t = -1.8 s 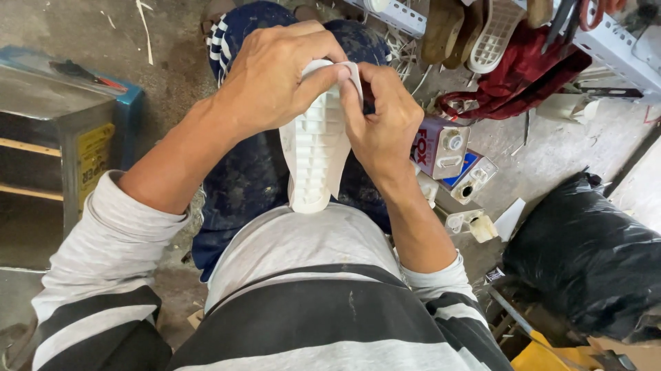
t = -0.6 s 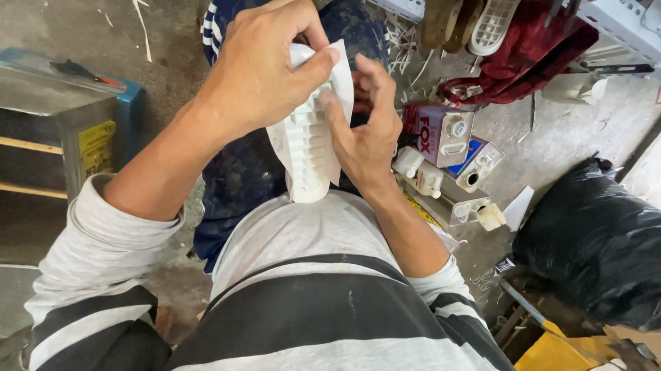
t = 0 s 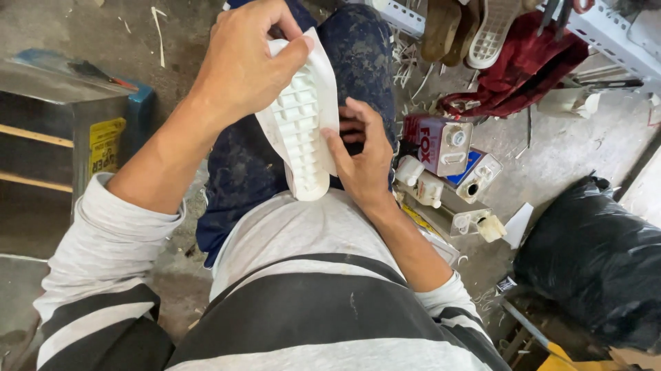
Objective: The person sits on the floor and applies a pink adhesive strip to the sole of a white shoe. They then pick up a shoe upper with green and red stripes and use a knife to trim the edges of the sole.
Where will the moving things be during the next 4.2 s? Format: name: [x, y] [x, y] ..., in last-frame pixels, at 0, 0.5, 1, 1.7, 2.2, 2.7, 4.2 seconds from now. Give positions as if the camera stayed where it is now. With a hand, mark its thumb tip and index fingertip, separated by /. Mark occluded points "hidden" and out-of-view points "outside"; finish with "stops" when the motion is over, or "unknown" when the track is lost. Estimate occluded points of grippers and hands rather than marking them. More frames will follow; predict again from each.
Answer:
white rubber sole: [299, 118] [298, 125] [298, 125] [301, 129] [299, 126] [314, 125] [314, 136]
pink adhesive strip: [268, 124] [265, 131] [265, 131] [269, 133] [265, 126] [287, 114] [290, 147]
pink adhesive strip: [328, 108] [326, 114] [323, 109] [330, 114] [328, 117] [343, 117] [344, 139]
left hand: [301, 40]/[294, 50] [299, 48]/[291, 57] [296, 48]/[295, 32] [308, 53]/[300, 31] [299, 47]/[295, 31] [289, 94]/[276, 40] [289, 69]/[281, 53]
right hand: [328, 131]/[350, 102] [332, 110]/[334, 102] [319, 119]/[328, 106] [326, 117]/[339, 80] [317, 160]/[348, 100] [344, 91]/[341, 71] [319, 42]/[320, 3]

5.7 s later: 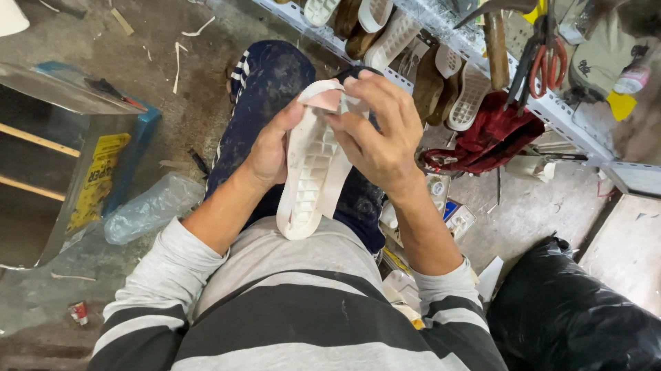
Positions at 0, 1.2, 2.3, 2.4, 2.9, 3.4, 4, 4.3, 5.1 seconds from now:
white rubber sole: [313, 163] [313, 155] [314, 130] [312, 131] [311, 141] [312, 138] [315, 129] [315, 127] [314, 122]
pink adhesive strip: [295, 153] [329, 141] [297, 124] [294, 125] [294, 128] [295, 124] [296, 110] [297, 108] [297, 100]
pink adhesive strip: [338, 173] [327, 196] [332, 151] [330, 150] [337, 143] [338, 140] [341, 128] [340, 127] [340, 122]
left hand: [300, 106]/[335, 89] [356, 167]/[315, 75] [310, 142]/[288, 108] [302, 139]/[287, 111] [298, 128]/[288, 133] [299, 118]/[289, 121] [302, 105]/[291, 106] [303, 98]/[292, 103] [304, 87]/[298, 94]
right hand: [327, 110]/[341, 118] [335, 94]/[339, 109] [328, 99]/[338, 93] [311, 93]/[316, 73] [292, 86]/[302, 85] [303, 93]/[299, 86] [307, 77]/[307, 71] [309, 83]/[309, 70] [317, 81]/[333, 64]

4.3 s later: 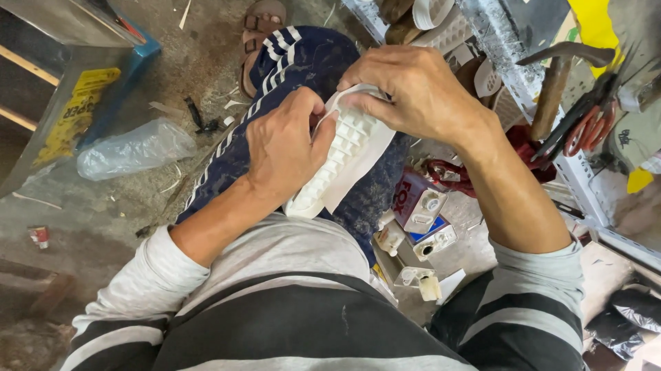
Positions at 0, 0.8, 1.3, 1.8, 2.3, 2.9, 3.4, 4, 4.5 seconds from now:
white rubber sole: [335, 153] [335, 148] [334, 145] [335, 144] [339, 144] [339, 149] [329, 146] [314, 139] [315, 150]
pink adhesive strip: [320, 126] [323, 118] [322, 117] [313, 138] [311, 151] [311, 144] [304, 135] [291, 128] [286, 136]
pink adhesive strip: [362, 160] [363, 157] [361, 155] [363, 154] [370, 147] [362, 159] [352, 157] [335, 149] [344, 167]
left hand: [329, 113]/[315, 116] [334, 104]/[325, 109] [331, 94]/[323, 108] [322, 95]/[331, 96] [364, 83]/[373, 77] [383, 95]/[361, 86] [359, 90]/[382, 100] [343, 70]/[349, 77] [329, 73]/[350, 66]
right hand: [342, 105]/[346, 88] [351, 104]/[376, 92] [358, 84]/[362, 82] [358, 85]/[368, 78] [406, 91]/[410, 54] [388, 110]/[397, 101] [377, 100]/[391, 92] [346, 117]/[356, 114] [358, 119]/[354, 112]

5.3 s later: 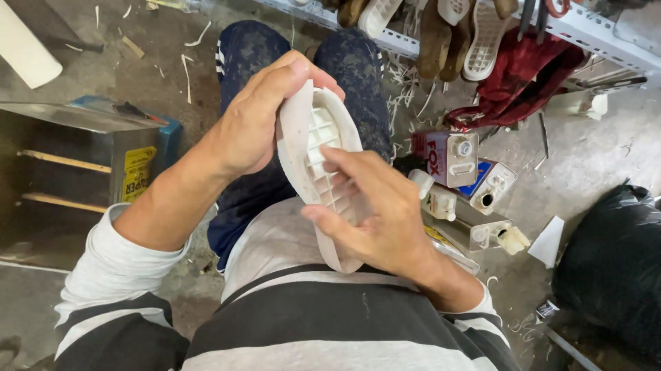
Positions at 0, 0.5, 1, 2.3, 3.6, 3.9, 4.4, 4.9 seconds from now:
white rubber sole: [325, 170] [328, 172] [334, 172] [333, 153] [224, 150] [220, 145] [254, 135] [248, 138]
pink adhesive strip: [295, 160] [299, 194] [305, 186] [301, 142] [191, 144] [186, 142] [218, 133] [213, 134]
pink adhesive strip: [351, 134] [353, 146] [360, 148] [371, 145] [253, 128] [251, 125] [290, 122] [285, 122]
white shoe upper with green and red stripes: hidden hidden hidden hidden hidden outside [441, 98] [415, 80]
left hand: [305, 66]/[336, 97] [319, 135]/[336, 110] [329, 132]/[348, 115] [299, 54]/[331, 40] [160, 63]/[193, 45] [141, 47]/[177, 26] [183, 44]/[218, 24] [178, 55]/[209, 36]
right hand: [303, 209]/[323, 152] [316, 205]/[300, 170] [303, 191]/[306, 167] [405, 85]/[416, 50] outside outside [464, 130]/[411, 107] [433, 118]/[396, 91]

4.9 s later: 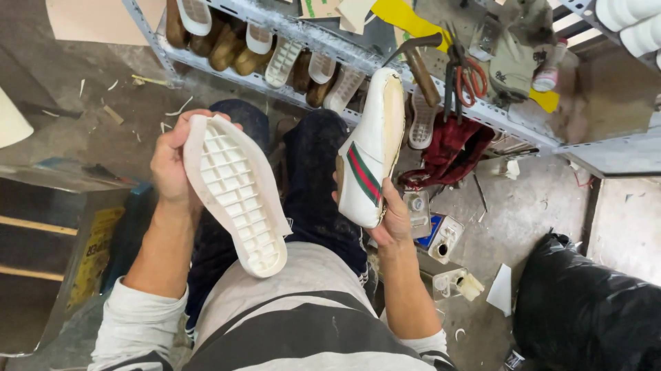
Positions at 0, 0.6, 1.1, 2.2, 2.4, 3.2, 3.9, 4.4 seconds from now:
white rubber sole: [236, 194] [230, 195] [220, 191] [228, 200] [231, 200] [224, 201] [216, 193] [199, 183]
pink adhesive strip: [205, 191] [197, 187] [187, 188] [200, 202] [201, 202] [192, 196] [184, 192] [163, 184]
pink adhesive strip: [268, 180] [264, 183] [249, 175] [252, 181] [257, 182] [257, 186] [247, 180] [232, 173]
white shoe upper with green and red stripes: [372, 149] [510, 33] [477, 55] [403, 139] [405, 140] [407, 141] [449, 67] outside
left hand: [183, 127]/[210, 114] [179, 124]/[203, 118] [165, 125]/[184, 116] [174, 133]/[199, 115] [176, 132]/[201, 115] [168, 134]/[193, 121] [157, 130]/[181, 122] [135, 127]/[161, 118]
right hand: [388, 178]/[358, 158] [498, 72]/[474, 50] [484, 105]/[466, 41] [407, 179]/[370, 138] [407, 181]/[371, 141] [407, 169]/[391, 142] [435, 96]/[425, 77] outside

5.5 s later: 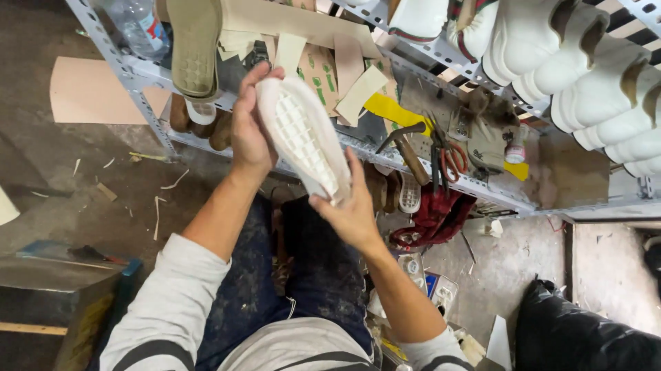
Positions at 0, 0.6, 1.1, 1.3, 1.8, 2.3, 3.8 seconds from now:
white rubber sole: [303, 139] [336, 98] [206, 216] [197, 230] [202, 235] [220, 262] outside
pink adhesive strip: [281, 146] [317, 104] [183, 213] [185, 225] [202, 226] [367, 83] [347, 82]
pink adhesive strip: [326, 129] [353, 81] [214, 195] [204, 216] [206, 217] [243, 245] [193, 323]
left hand: [251, 89]/[267, 65] [244, 189]/[246, 169] [182, 233]/[204, 203] [175, 249]/[206, 219] [186, 241]/[222, 216] [193, 257]/[230, 244] outside
right hand: [303, 201]/[346, 146] [335, 146]/[378, 104] [241, 278]/[258, 209] [231, 311]/[238, 255] [231, 278]/[246, 266] [376, 73]/[373, 83] [229, 285]/[228, 291]

